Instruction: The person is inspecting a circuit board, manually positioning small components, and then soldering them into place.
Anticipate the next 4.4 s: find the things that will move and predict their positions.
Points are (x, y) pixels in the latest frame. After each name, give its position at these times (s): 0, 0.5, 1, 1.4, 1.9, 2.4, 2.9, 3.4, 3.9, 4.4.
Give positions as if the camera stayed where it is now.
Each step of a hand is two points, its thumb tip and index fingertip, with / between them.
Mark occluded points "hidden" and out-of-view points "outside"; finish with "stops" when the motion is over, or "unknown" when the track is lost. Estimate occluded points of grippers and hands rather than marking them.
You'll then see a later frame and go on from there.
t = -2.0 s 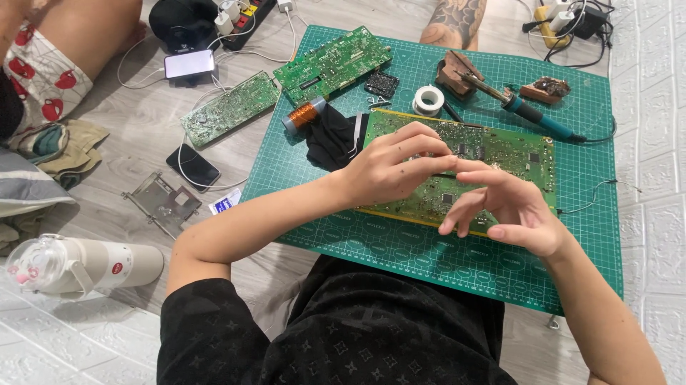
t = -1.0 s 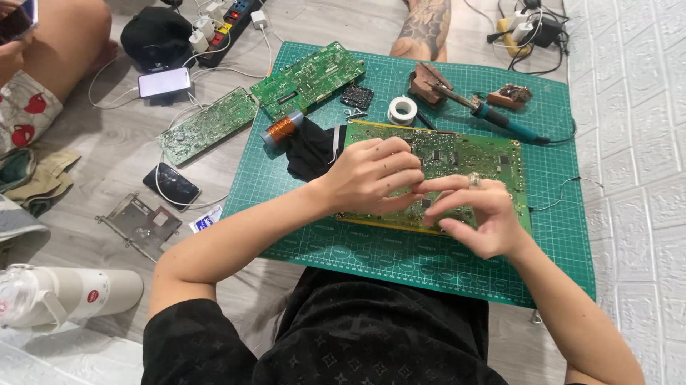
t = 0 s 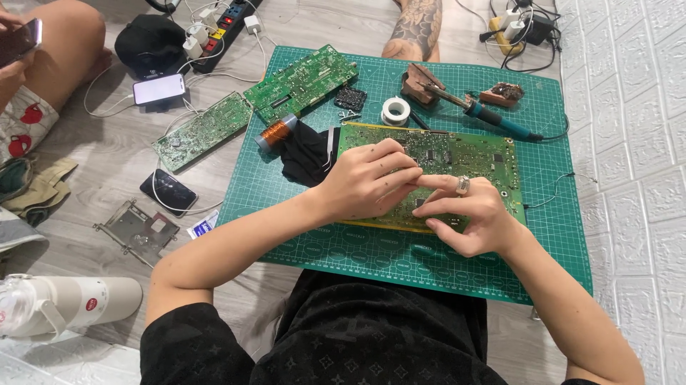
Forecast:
left hand: (420, 175)/(417, 175) (427, 186)/(429, 174) (423, 200)/(427, 190) (427, 203)/(435, 190) (421, 205)/(428, 196) (422, 201)/(429, 195) (423, 195)/(432, 187) stops

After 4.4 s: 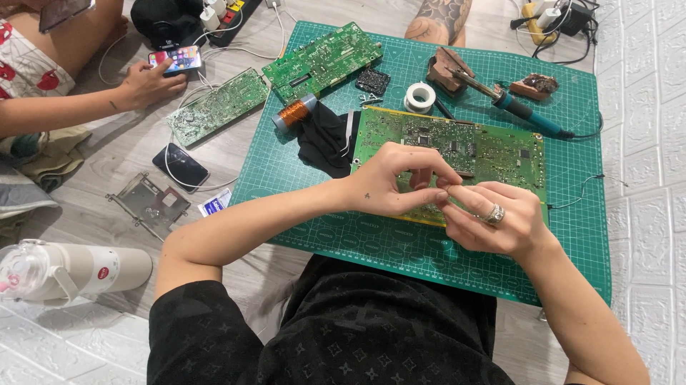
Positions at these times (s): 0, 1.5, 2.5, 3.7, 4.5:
left hand: (444, 191)/(458, 183) (442, 209)/(453, 194) (442, 208)/(450, 198) (442, 223)/(450, 212) (443, 216)/(452, 204)
right hand: (449, 208)/(450, 208) (448, 219)/(444, 217) (452, 226)/(446, 225) (450, 240)/(443, 235) (456, 234)/(449, 229)

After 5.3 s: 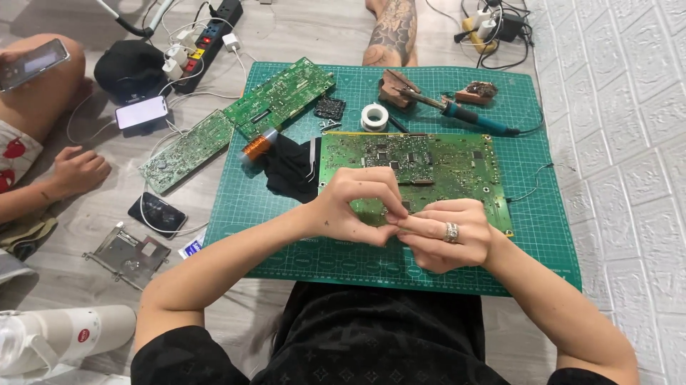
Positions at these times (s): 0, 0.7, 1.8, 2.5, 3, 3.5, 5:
left hand: (400, 222)/(400, 219) (397, 221)/(404, 215) (400, 208)/(397, 200) (399, 216)/(396, 217) (402, 227)/(405, 226) (401, 227)/(400, 226) (400, 190)/(405, 190)
right hand: (415, 236)/(404, 240) (417, 233)/(404, 236) (416, 218)/(408, 225) (413, 218)/(409, 182) (410, 236)/(396, 178) (411, 227)/(405, 167) (416, 196)/(419, 159)

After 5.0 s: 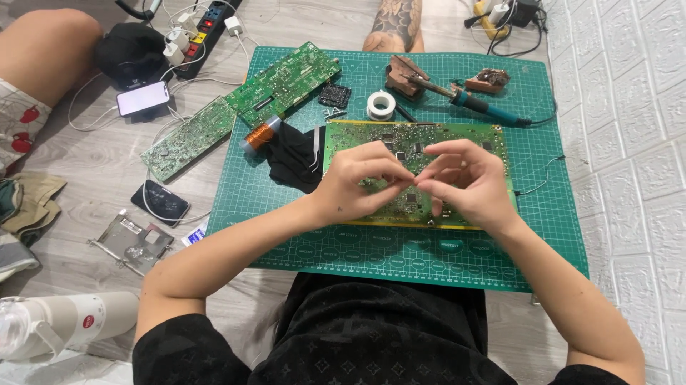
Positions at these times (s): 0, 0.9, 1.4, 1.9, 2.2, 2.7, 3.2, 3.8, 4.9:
right hand: (423, 188)/(427, 151) (419, 197)/(417, 161) (419, 190)/(419, 156) (420, 199)/(416, 157) (422, 195)/(421, 151) (418, 191)/(419, 159) (418, 193)/(416, 160) (419, 190)/(418, 163) (418, 196)/(415, 166)

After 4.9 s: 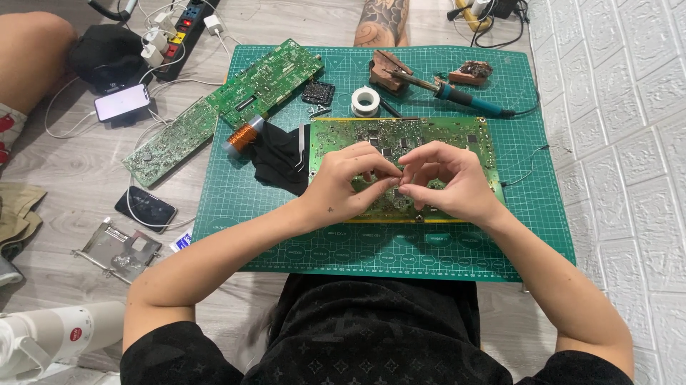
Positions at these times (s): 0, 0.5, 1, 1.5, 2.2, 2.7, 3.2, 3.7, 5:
left hand: (396, 177)/(398, 176) (391, 168)/(396, 170) (396, 176)/(402, 179) (399, 186)/(404, 187) (399, 184)/(401, 184) (399, 191)/(404, 187) (395, 183)/(400, 179) (396, 186)/(402, 181) (393, 181)/(401, 172)
right hand: (404, 192)/(399, 162) (403, 188)/(401, 159) (408, 188)/(406, 156) (408, 201)/(400, 151) (405, 193)/(403, 143) (404, 181)/(407, 143) (406, 184)/(405, 151) (403, 178)/(403, 151) (409, 177)/(406, 133)

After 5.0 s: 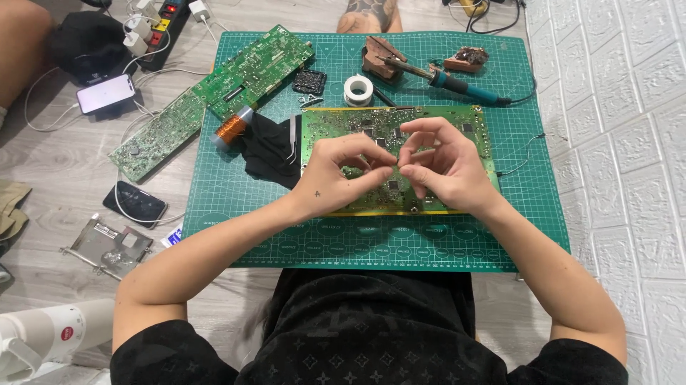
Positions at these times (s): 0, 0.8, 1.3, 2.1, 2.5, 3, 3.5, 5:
right hand: (403, 167)/(400, 121) (410, 168)/(402, 120) (405, 169)/(398, 128) (402, 173)/(400, 134) (401, 169)/(401, 145) (400, 171)/(397, 143) (402, 167)/(395, 120) (398, 163)/(396, 139)

